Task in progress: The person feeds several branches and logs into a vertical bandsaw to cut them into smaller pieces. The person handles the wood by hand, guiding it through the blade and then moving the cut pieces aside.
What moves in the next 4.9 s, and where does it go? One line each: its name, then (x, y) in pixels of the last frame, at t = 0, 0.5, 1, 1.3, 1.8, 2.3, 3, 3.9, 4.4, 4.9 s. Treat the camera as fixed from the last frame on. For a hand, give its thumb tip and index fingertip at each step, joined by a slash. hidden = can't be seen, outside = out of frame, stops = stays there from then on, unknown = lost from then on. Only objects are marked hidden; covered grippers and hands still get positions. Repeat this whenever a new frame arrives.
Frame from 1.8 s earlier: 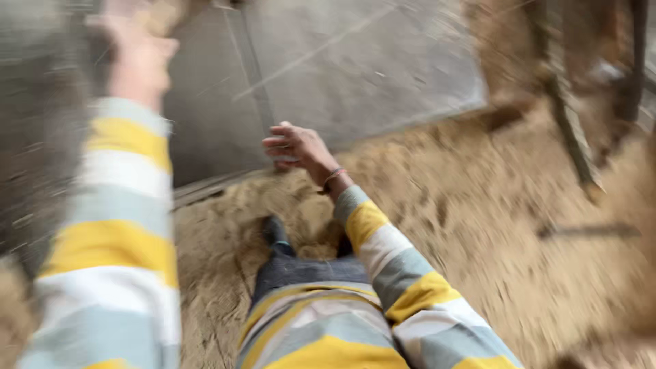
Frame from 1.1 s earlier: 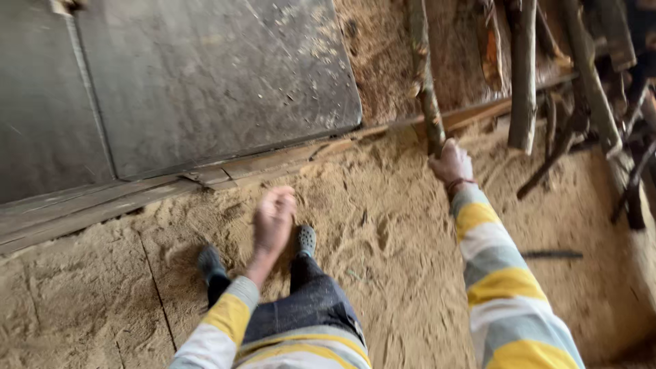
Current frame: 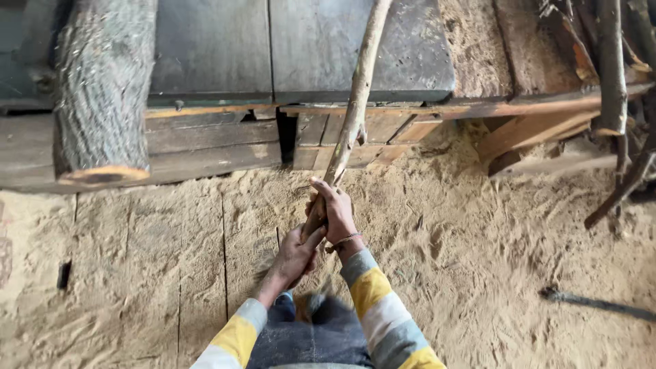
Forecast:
pale knobby branch: (355, 113) (334, 270) outside outside outside (149, 301) (182, 299) (202, 146) (268, 147) (315, 114)
left hand: (323, 232)/(322, 238) (285, 347)/(261, 332) outside outside outside (212, 368)/(198, 328) outside (233, 242)/(227, 218) (350, 264)/(326, 239) (398, 222)/(369, 203)
right hand: (315, 181)/(318, 188) (306, 243)/(305, 248) (280, 332)/(290, 343) outside (181, 318)/(187, 334) (206, 265)/(205, 275) (200, 338)/(195, 357) (230, 176)/(231, 187) (308, 225)/(322, 197) (356, 189)/(362, 167)

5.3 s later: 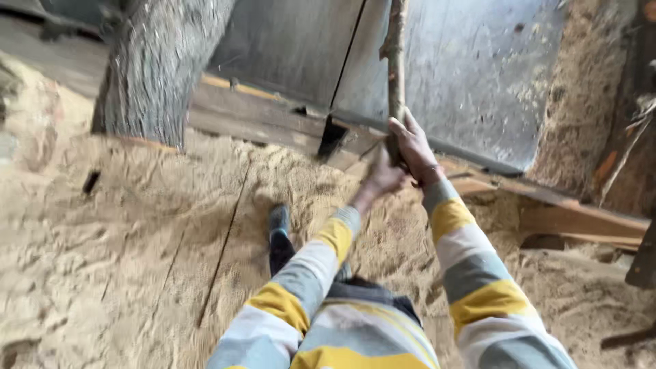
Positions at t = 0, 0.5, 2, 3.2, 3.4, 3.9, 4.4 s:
pale knobby branch: (396, 67) (334, 33) outside hidden hidden hidden hidden
thin bent branch with orange patches: hidden hidden outside (276, 177) (242, 182) (277, 115) (357, 105)
left hand: (406, 160)/(397, 139) (289, 117)/(285, 97) (389, 177)/(391, 164) (225, 273)/(232, 243) (185, 296)/(195, 266) (253, 207)/(257, 181) (379, 193)/(365, 173)
right hand: (391, 124)/(392, 113) (290, 112)/(313, 94) outside (276, 210)/(298, 191) (219, 211)/(248, 190) (272, 137)/(277, 133) (377, 181)/(380, 163)

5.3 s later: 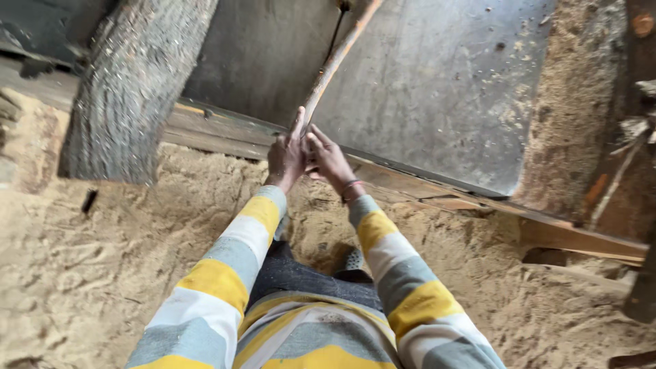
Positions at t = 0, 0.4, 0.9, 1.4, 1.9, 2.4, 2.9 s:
thin bent branch with orange patches: (337, 58) (324, 52) (299, 16) hidden hidden hidden hidden
medium-thick brown log: hidden hidden hidden hidden outside outside (578, 121)
left hand: (305, 133)/(300, 105) (287, 114)/(287, 85) (305, 38)/(268, 19) (377, 194)/(378, 175) (357, 229)/(359, 214) (402, 220)/(406, 206) (424, 202)/(424, 189)
right hand: (312, 135)/(313, 123) (288, 120)/(291, 107) (426, 164)/(424, 158) unknown

